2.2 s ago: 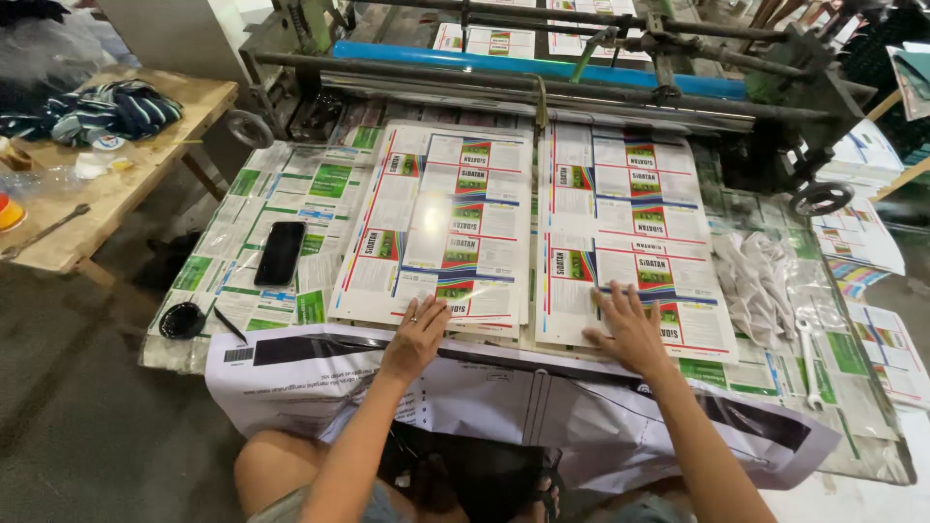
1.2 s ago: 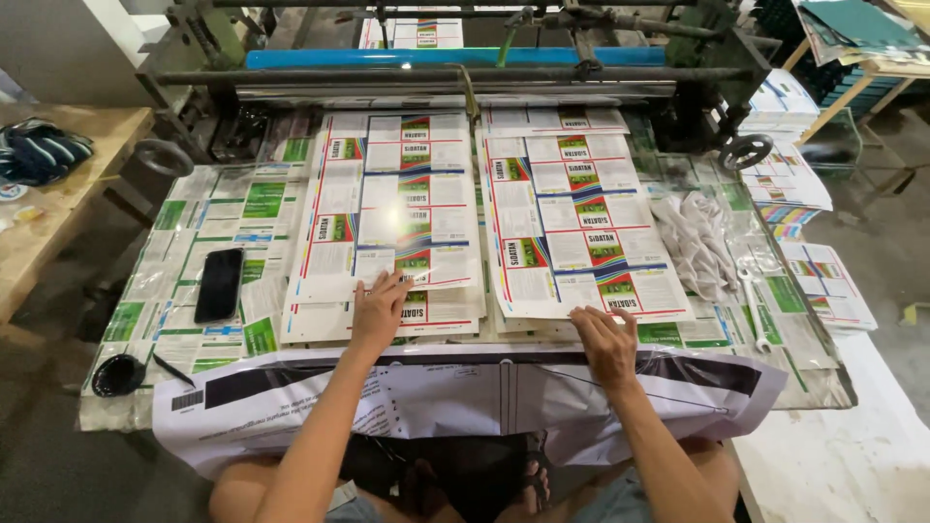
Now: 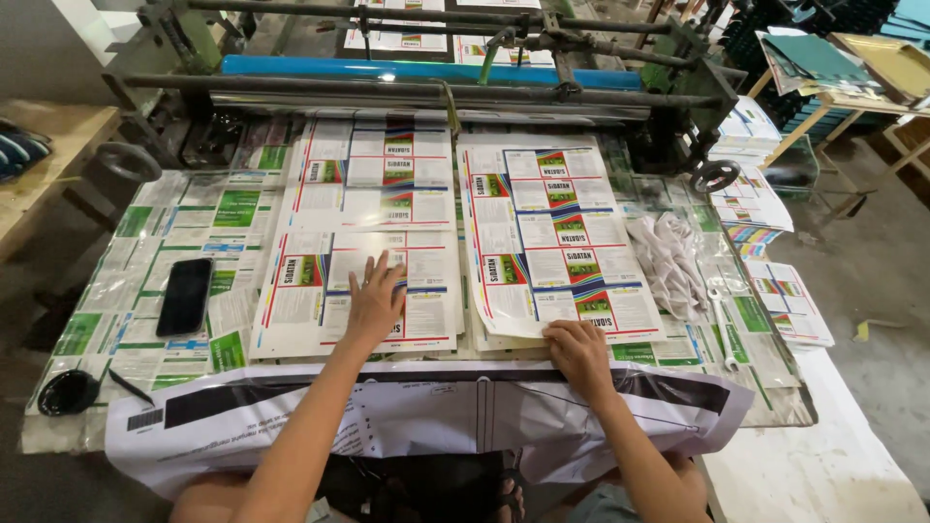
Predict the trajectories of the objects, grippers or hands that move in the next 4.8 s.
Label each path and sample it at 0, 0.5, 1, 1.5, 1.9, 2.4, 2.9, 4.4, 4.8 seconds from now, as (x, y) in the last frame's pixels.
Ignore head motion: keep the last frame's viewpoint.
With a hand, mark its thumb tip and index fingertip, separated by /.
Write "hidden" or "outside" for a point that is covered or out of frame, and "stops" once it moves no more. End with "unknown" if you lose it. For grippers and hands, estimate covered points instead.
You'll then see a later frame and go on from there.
printed packaging sheet: (552, 232) (543, 238) (537, 221) (533, 195) (534, 192) (552, 169) (552, 169) hidden hidden
printed packaging sheet: (363, 269) (363, 269) (328, 273) (334, 250) (346, 259) (362, 260) (384, 228) (368, 174) (368, 174)
printed packaging sheet: hidden hidden hidden (555, 298) (555, 298) (565, 273) (572, 247) (553, 255) (543, 231)
left hand: (404, 291)/(401, 267) (396, 366)/(391, 337) (392, 361)/(388, 342) (384, 354)/(383, 344) (383, 354)/(382, 345) (377, 336)/(375, 313) (384, 317)/(383, 299) (402, 364)/(392, 331) (402, 363)/(392, 332)
right hand: (552, 344)/(548, 333) (556, 345)/(545, 327) (540, 316)/(534, 297) (538, 275)/(529, 261) (526, 316)/(528, 281) (553, 343)/(548, 329) (562, 346)/(558, 321) (562, 338)/(549, 318) (551, 328)/(546, 309)

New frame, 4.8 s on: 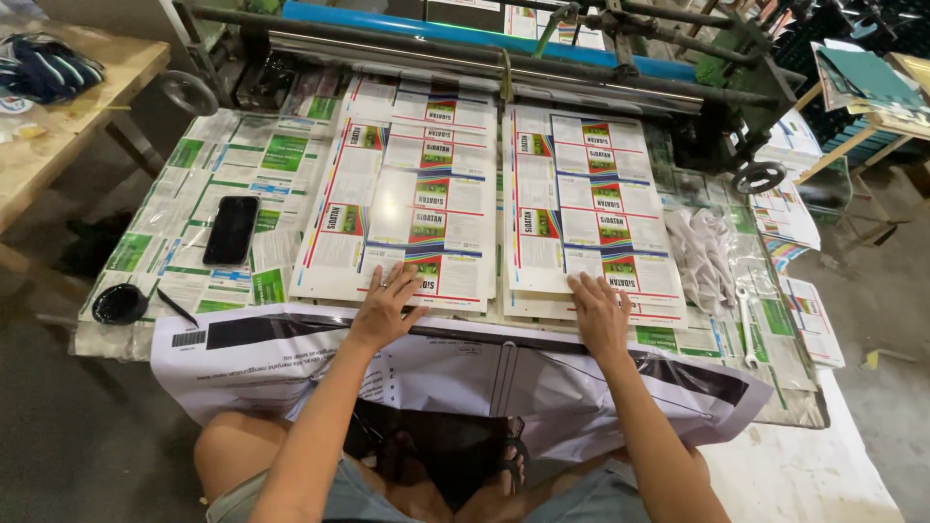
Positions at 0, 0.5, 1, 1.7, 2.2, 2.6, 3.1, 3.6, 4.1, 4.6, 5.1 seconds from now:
printed packaging sheet: (584, 196) (583, 169) (585, 149) (594, 137) hidden hidden hidden hidden hidden hidden hidden
printed packaging sheet: (407, 206) (410, 186) (410, 184) (411, 189) (431, 175) (441, 147) (437, 124) (440, 111) (440, 111) hidden hidden
printed packaging sheet: hidden (593, 254) (593, 254) (619, 221) (619, 208) (619, 195) (611, 193) (599, 204) (598, 198) (596, 171) (593, 153)
printed packaging sheet: hidden hidden hidden hidden hidden (434, 224) (434, 224) (434, 224) (434, 224) (434, 179) (432, 173)
left hand: (426, 311)/(419, 279) (426, 306)/(420, 279) (408, 295)/(416, 287) (395, 238)/(388, 239) (413, 276)/(417, 264) (420, 244)/(423, 236) (431, 225)/(431, 211) (429, 315)/(421, 278) (427, 303)/(428, 285) (425, 299)/(428, 283) (424, 298)/(430, 276)
right hand: (574, 296)/(571, 277) (573, 259)/(569, 242) (562, 267)/(565, 239) (602, 283)/(597, 275) (582, 315)/(580, 297) (581, 309)/(582, 293) (583, 308)/(584, 290) (600, 289)/(595, 274) (583, 297)/(580, 278) (582, 257)/(577, 241) (568, 253)/(570, 226)

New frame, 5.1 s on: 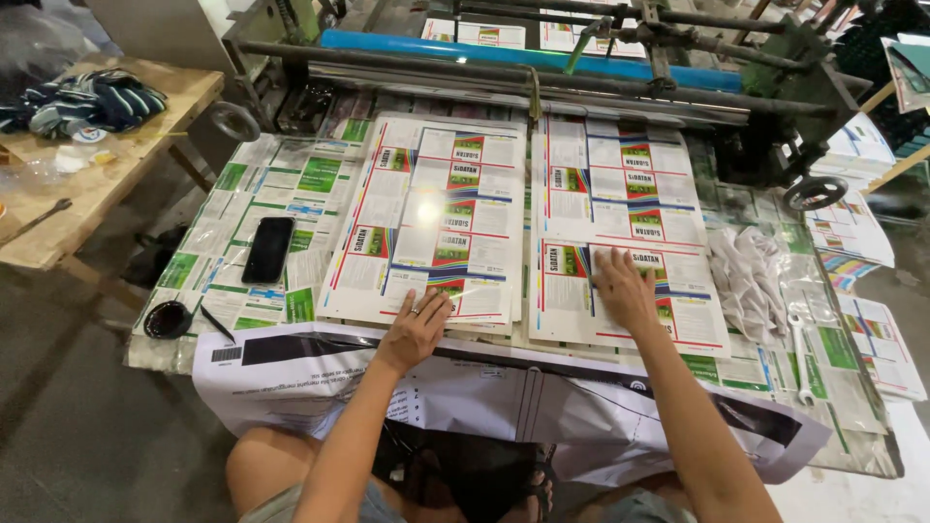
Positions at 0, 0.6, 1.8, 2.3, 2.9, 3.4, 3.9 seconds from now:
printed packaging sheet: (433, 215) (442, 241) (462, 158) (453, 133) (453, 133) (453, 133) hidden
printed packaging sheet: (628, 283) (643, 281) (640, 220) (634, 238) (621, 240) (624, 210) (620, 182)
printed packaging sheet: hidden hidden (435, 255) (435, 255) (435, 255) (433, 229) (436, 210)
left hand: (442, 324)/(449, 301) (426, 281)/(432, 254) (454, 250)/(461, 231) (457, 289)/(457, 266) (449, 332)/(444, 309) (445, 327)/(446, 312) (437, 321)/(438, 313)
right hand: (594, 279)/(598, 251) (600, 345)/(591, 316) (610, 340)/(607, 321) (612, 339)/(605, 313) (610, 339)/(605, 316) (611, 303)/(607, 282) (607, 262)/(605, 245)

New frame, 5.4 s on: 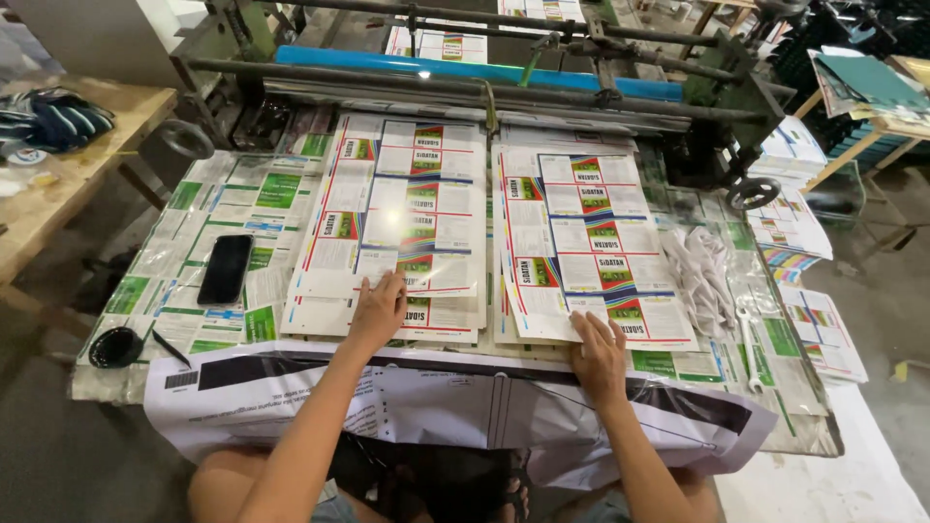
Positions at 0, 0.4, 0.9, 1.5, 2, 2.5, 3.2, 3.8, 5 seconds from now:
printed packaging sheet: (400, 203) (405, 183) (406, 162) (404, 136) (404, 136) hidden hidden hidden hidden
printed packaging sheet: (586, 240) (582, 232) (577, 228) (581, 237) (585, 229) (581, 204) (583, 179) (583, 159) hidden
printed packaging sheet: hidden (381, 263) (381, 263) (381, 263) (381, 263) (398, 219) (401, 223) (423, 224) (406, 171)
printed packaging sheet: hidden hidden hidden hidden hidden (597, 296) (597, 296) (614, 262) (580, 217)
left hand: (402, 298)/(403, 281) (407, 274)/(408, 253) (411, 249)/(413, 235) (424, 339)/(418, 308) (424, 342)/(421, 319) (411, 331)/(416, 318) (407, 331)/(413, 322) (411, 322)/(415, 314) (413, 249)/(415, 237)
right hand: (578, 343)/(573, 317) (573, 340)/(566, 319) (574, 334)/(572, 320) (587, 317)/(580, 294) (575, 322)/(571, 302) (570, 291)/(564, 272) (547, 311)/(554, 270) (578, 328)/(573, 310) (574, 328)/(571, 309)

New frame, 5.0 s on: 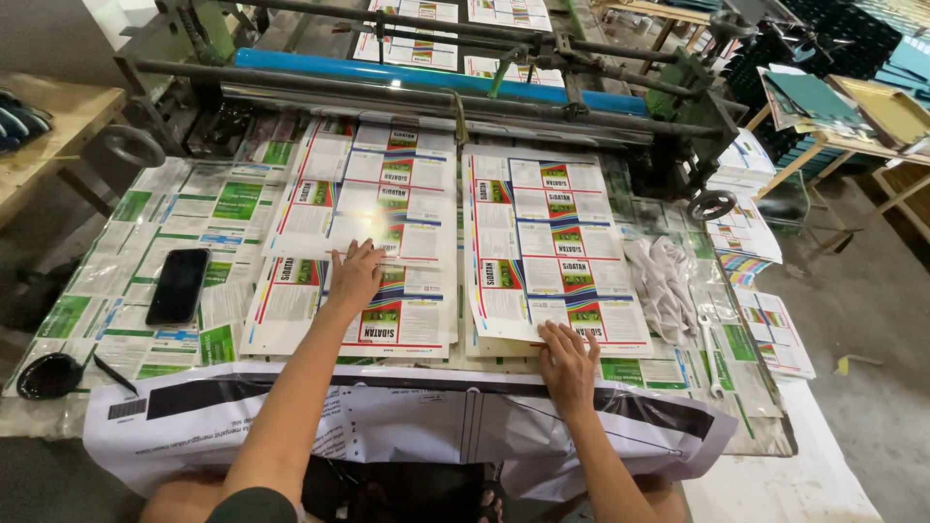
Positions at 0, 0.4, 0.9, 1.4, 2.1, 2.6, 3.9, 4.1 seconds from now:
printed packaging sheet: (371, 192) (374, 163) (374, 163) (374, 163) hidden hidden hidden hidden
printed packaging sheet: (549, 244) (551, 250) (555, 260) (551, 231) (555, 200) (550, 184) hidden hidden
printed packaging sheet: (352, 302) (352, 302) (352, 302) (364, 265) (387, 240) (377, 239) (366, 199) (367, 193)
printed packaging sheet: hidden hidden hidden (574, 359) (574, 359) (574, 359) (543, 254) (538, 250)
left hand: (379, 267)/(382, 255) (400, 363)/(392, 326) (384, 361)/(383, 334) (375, 358)/(377, 335) (384, 336)/(390, 314) (380, 343)/(387, 322) (385, 286)/(388, 269) (386, 270)/(392, 249)
right hand: (545, 348)/(541, 329) (542, 341)/(537, 320) (541, 350)/(538, 328) (539, 320)/(535, 300) (511, 333)/(523, 291) (520, 359)/(523, 322) (537, 344)/(527, 334) (540, 331)/(540, 331)

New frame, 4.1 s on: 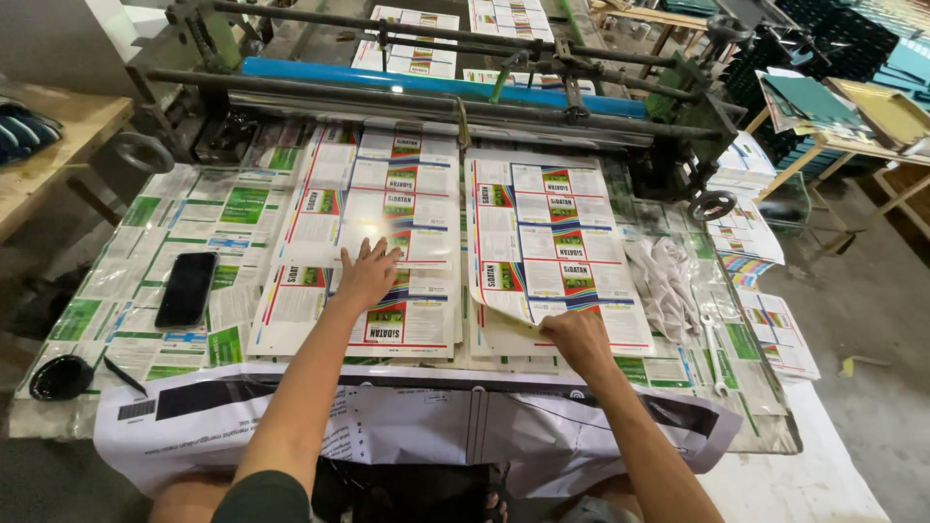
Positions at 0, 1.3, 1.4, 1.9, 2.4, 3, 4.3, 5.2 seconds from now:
printed packaging sheet: (375, 192) (388, 144) (388, 144) hidden hidden hidden hidden hidden
printed packaging sheet: (549, 244) (554, 231) (555, 224) (547, 203) (542, 183) (542, 183) hidden hidden
printed packaging sheet: (356, 305) (356, 305) (356, 305) (368, 235) (360, 268) (357, 263) (389, 182) (388, 155)
printed packaging sheet: hidden (557, 334) (557, 334) (557, 334) (557, 334) (550, 308) (551, 220) (547, 248)
left hand: (392, 269)/(398, 249) (391, 357)/(392, 328) (391, 357)/(392, 328) (389, 349)/(390, 327) (383, 340)/(387, 327) (381, 338)/(388, 321) (394, 267)/(400, 244) (393, 358)/(387, 329)
right hand: (547, 330)/(547, 330) (540, 322)/(534, 301) (540, 313)/(534, 294) (537, 280)/(530, 263) (531, 359)/(529, 320) (547, 362)/(535, 333) (559, 317)/(560, 317) (541, 323)/(537, 304)

